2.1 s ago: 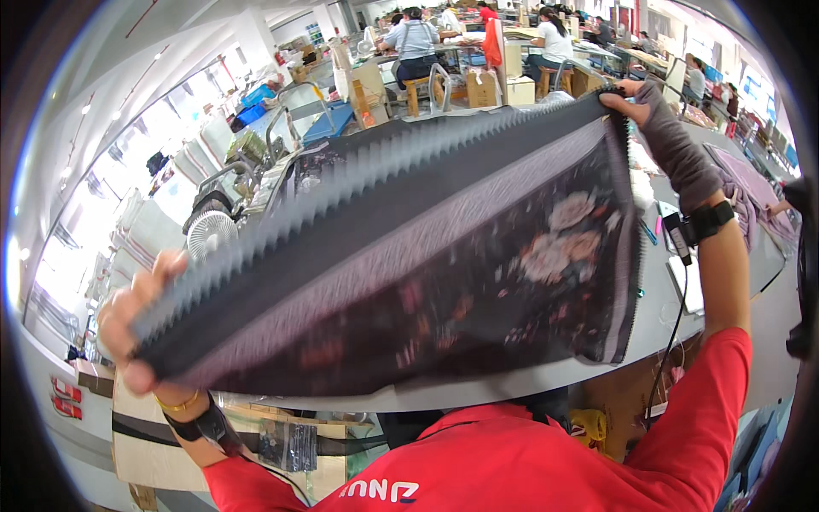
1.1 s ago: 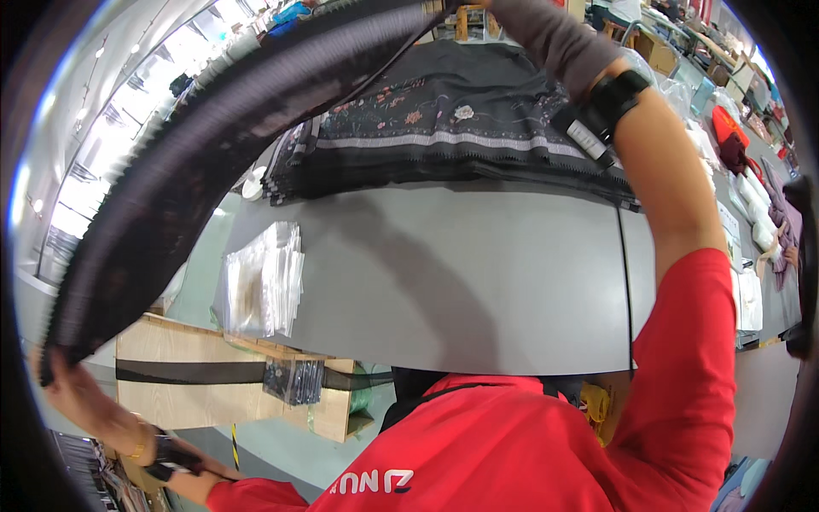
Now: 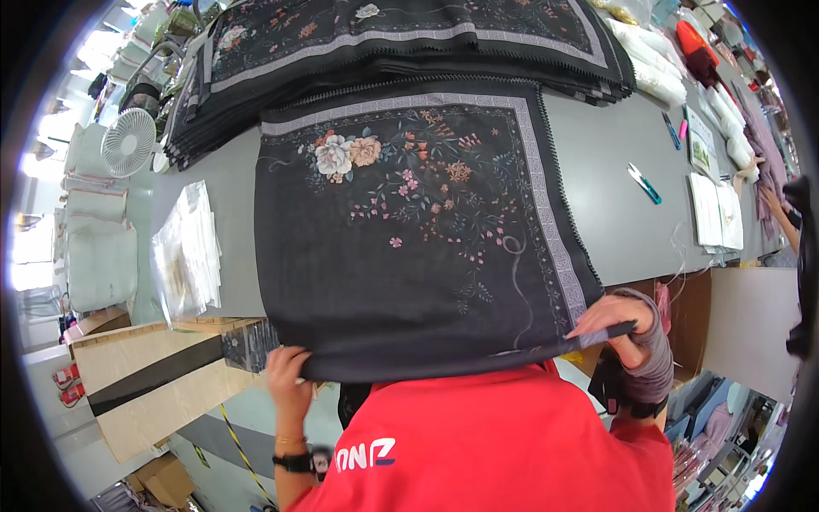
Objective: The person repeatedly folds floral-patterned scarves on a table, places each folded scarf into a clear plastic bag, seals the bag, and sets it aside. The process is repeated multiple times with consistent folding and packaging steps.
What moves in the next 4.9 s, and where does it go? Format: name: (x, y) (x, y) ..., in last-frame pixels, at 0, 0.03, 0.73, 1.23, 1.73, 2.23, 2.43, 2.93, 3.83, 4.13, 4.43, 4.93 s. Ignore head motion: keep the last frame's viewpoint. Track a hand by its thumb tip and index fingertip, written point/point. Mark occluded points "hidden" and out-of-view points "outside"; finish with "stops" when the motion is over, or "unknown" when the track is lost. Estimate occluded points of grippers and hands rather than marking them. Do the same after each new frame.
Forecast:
black floral scarf: (416, 237) (416, 237) (416, 188) (411, 168) (399, 159) (449, 153) (444, 153) (434, 159) (372, 173) (431, 171) (437, 159) (395, 129)
clear plastic bag: hidden hidden hidden hidden hidden hidden hidden hidden hidden (185, 256) (182, 258) (316, 248)
left hand: (317, 368)/(320, 350) (299, 375)/(300, 360) (262, 267)/(248, 228) (229, 188)/(229, 201) (289, 227)/(264, 208) (415, 198)/(424, 178) (356, 220)/(366, 185) (415, 199)/(389, 151) (338, 191)/(328, 173) (201, 258)/(198, 255) (197, 261)/(193, 261) (290, 225)/(293, 216)
right hand: (594, 323)/(584, 323) (600, 319)/(589, 319) (560, 233)/(567, 201) (542, 114)/(548, 117) (508, 173)/(509, 139) (430, 161)/(443, 178) (428, 183)/(444, 175) (535, 169)/(552, 158) (370, 197)/(347, 158) (416, 195)/(395, 150) (414, 179)/(404, 135) (320, 226)/(312, 218)

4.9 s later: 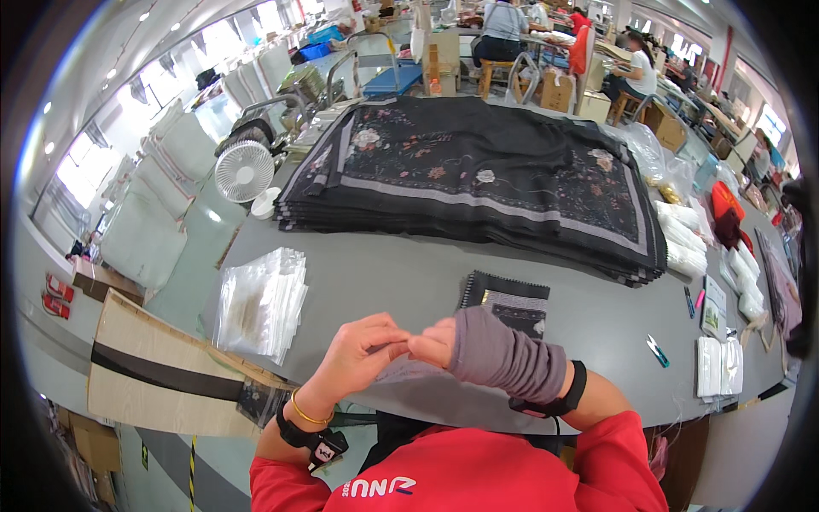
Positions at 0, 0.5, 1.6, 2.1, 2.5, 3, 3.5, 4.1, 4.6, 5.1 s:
black floral scarf: (508, 305) (508, 305) (483, 358) (466, 329) (465, 308) (450, 306) (440, 305) (435, 314) (425, 316) (426, 316)
clear plastic bag: (407, 366) (447, 401) (429, 322) (432, 284) (452, 276) (440, 293) (444, 309) (437, 319) (429, 319) (428, 319)
left hand: (401, 345)/(406, 339) (410, 390)/(418, 382) (447, 347)/(454, 329) (433, 334)/(451, 309) (460, 372)/(470, 347) (468, 377)/(463, 340) (466, 405)/(469, 373) (452, 352)/(469, 318) (458, 353)/(475, 317) (422, 386)/(426, 378)
right hand: (427, 355)/(424, 347) (490, 400)/(485, 393) (464, 365)/(461, 333) (451, 352)/(449, 311) (492, 347)/(478, 315) (466, 334)/(450, 310) (448, 341)/(426, 319) (449, 372)/(435, 347) (479, 353)/(469, 334) (481, 342)/(474, 329)

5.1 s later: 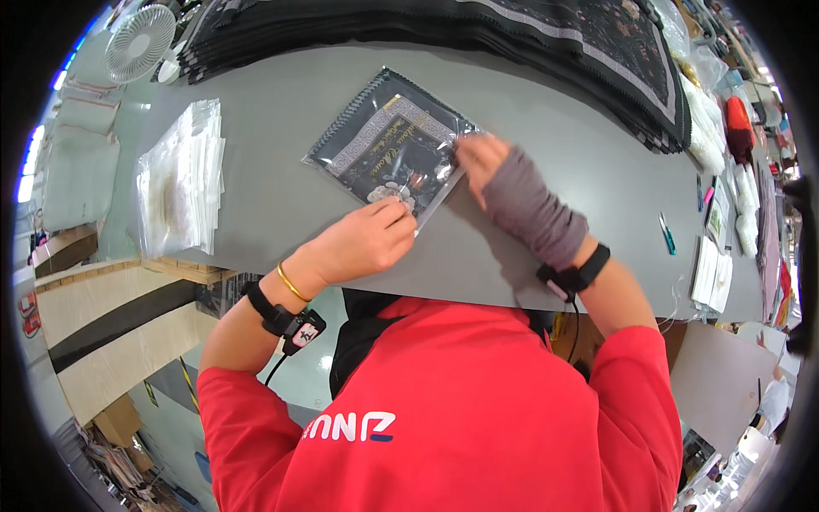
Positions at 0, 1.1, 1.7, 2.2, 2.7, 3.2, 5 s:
black floral scarf: (390, 147) (361, 183) (295, 257) (239, 341) (216, 298) stops
clear plastic bag: (393, 151) (361, 181) (298, 255) (240, 341) (216, 298) stops
black floral scarf: (525, 13) (525, 13) (525, 13) (525, 13) (525, 13) (525, 13) outside
left hand: (392, 243)/(397, 233) (365, 174)/(352, 130) (353, 331)/(343, 307) (231, 341)/(247, 322) (236, 313)/(234, 314) (161, 306)/(158, 300) outside
right hand: (469, 182)/(459, 164) (456, 192)/(462, 178) (335, 251)/(297, 212) (344, 226)/(314, 208) (337, 231)/(309, 214) (623, 119)/(629, 113) (744, 239)/(745, 235)

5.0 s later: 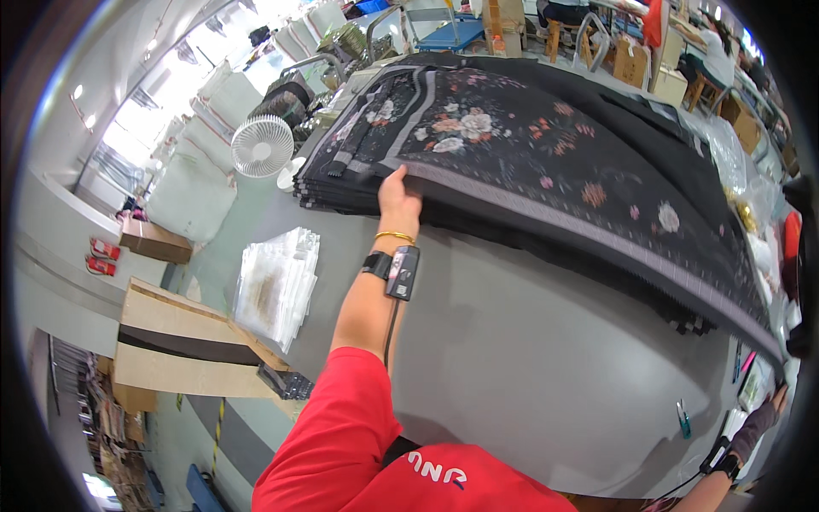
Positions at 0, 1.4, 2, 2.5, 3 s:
black floral scarf: (576, 166) (522, 143) (695, 182) (688, 236) (687, 261)
left hand: (401, 162)/(407, 158) (546, 244)/(540, 221) (513, 285)/(505, 252) (525, 414)/(542, 415) (499, 445)/(505, 430)

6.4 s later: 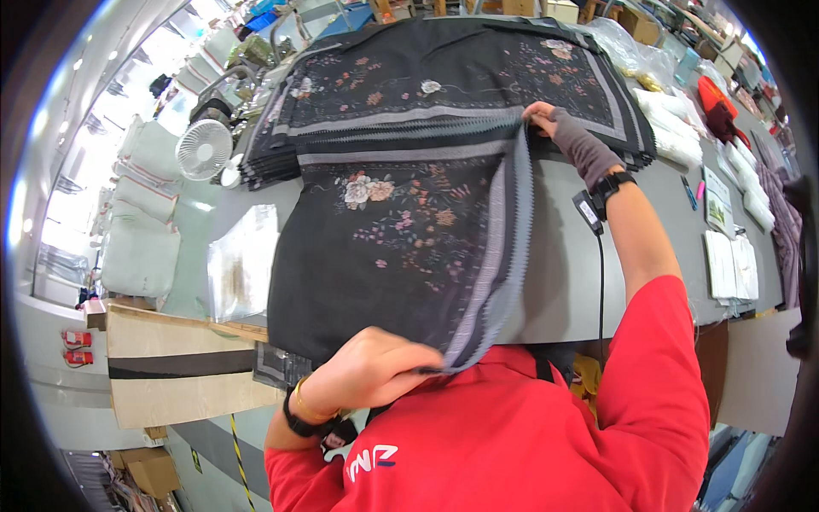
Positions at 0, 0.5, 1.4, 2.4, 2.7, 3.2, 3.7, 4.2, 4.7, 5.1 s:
black floral scarf: (397, 243) (440, 259) (450, 263) (436, 231) (438, 232) (438, 232) (443, 224) (481, 207) (490, 216) (489, 215)
left hand: (420, 374)/(431, 365) (425, 369)/(425, 344) (321, 305)/(306, 263) (367, 245)/(367, 220) (253, 207)/(252, 199) (253, 201)/(246, 200) (336, 242)/(313, 242) (418, 212)/(414, 198) (408, 262)/(427, 233) (480, 245)/(470, 210)
right hand: (521, 113)/(517, 111) (536, 346)/(532, 338) (574, 295)/(583, 260) (526, 236)/(516, 200) (613, 238)/(615, 216) (633, 253)/(636, 234) (595, 244)/(606, 237) (469, 205)/(463, 221) (491, 218)/(502, 209) (564, 209)/(572, 202)

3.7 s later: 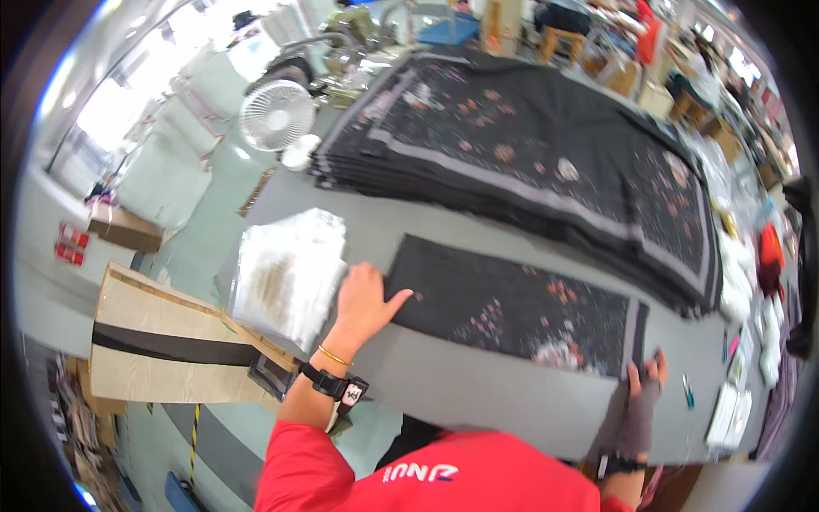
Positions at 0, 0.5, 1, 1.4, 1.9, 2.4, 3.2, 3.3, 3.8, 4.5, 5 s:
black floral scarf: (514, 307) (568, 318) (566, 322) (567, 322) (524, 308) (525, 305) (574, 336) (574, 336) (574, 336) (562, 330) (537, 380)
clear plastic bag: hidden hidden hidden hidden hidden (276, 286) (459, 314) (478, 352) (508, 417) (478, 283) (484, 317)
left hand: (401, 289)/(374, 277) (513, 306)/(517, 292) (474, 342)/(505, 322) (549, 350)/(552, 312) (490, 293)/(487, 277) (450, 291)/(455, 274) (433, 359)/(433, 350) (461, 378)/(463, 370) (466, 406)/(466, 397) (514, 344)/(508, 312) (499, 366)/(509, 340)
right hand: (634, 368)/(645, 365) (564, 319)/(549, 328) (568, 326)/(578, 318) (634, 343)/(641, 337) (517, 338)/(536, 312) (500, 312)/(503, 275) (473, 374)/(469, 352) (480, 387)/(471, 370) (549, 435)/(554, 432) (518, 357)/(524, 303) (516, 372)/(522, 341)

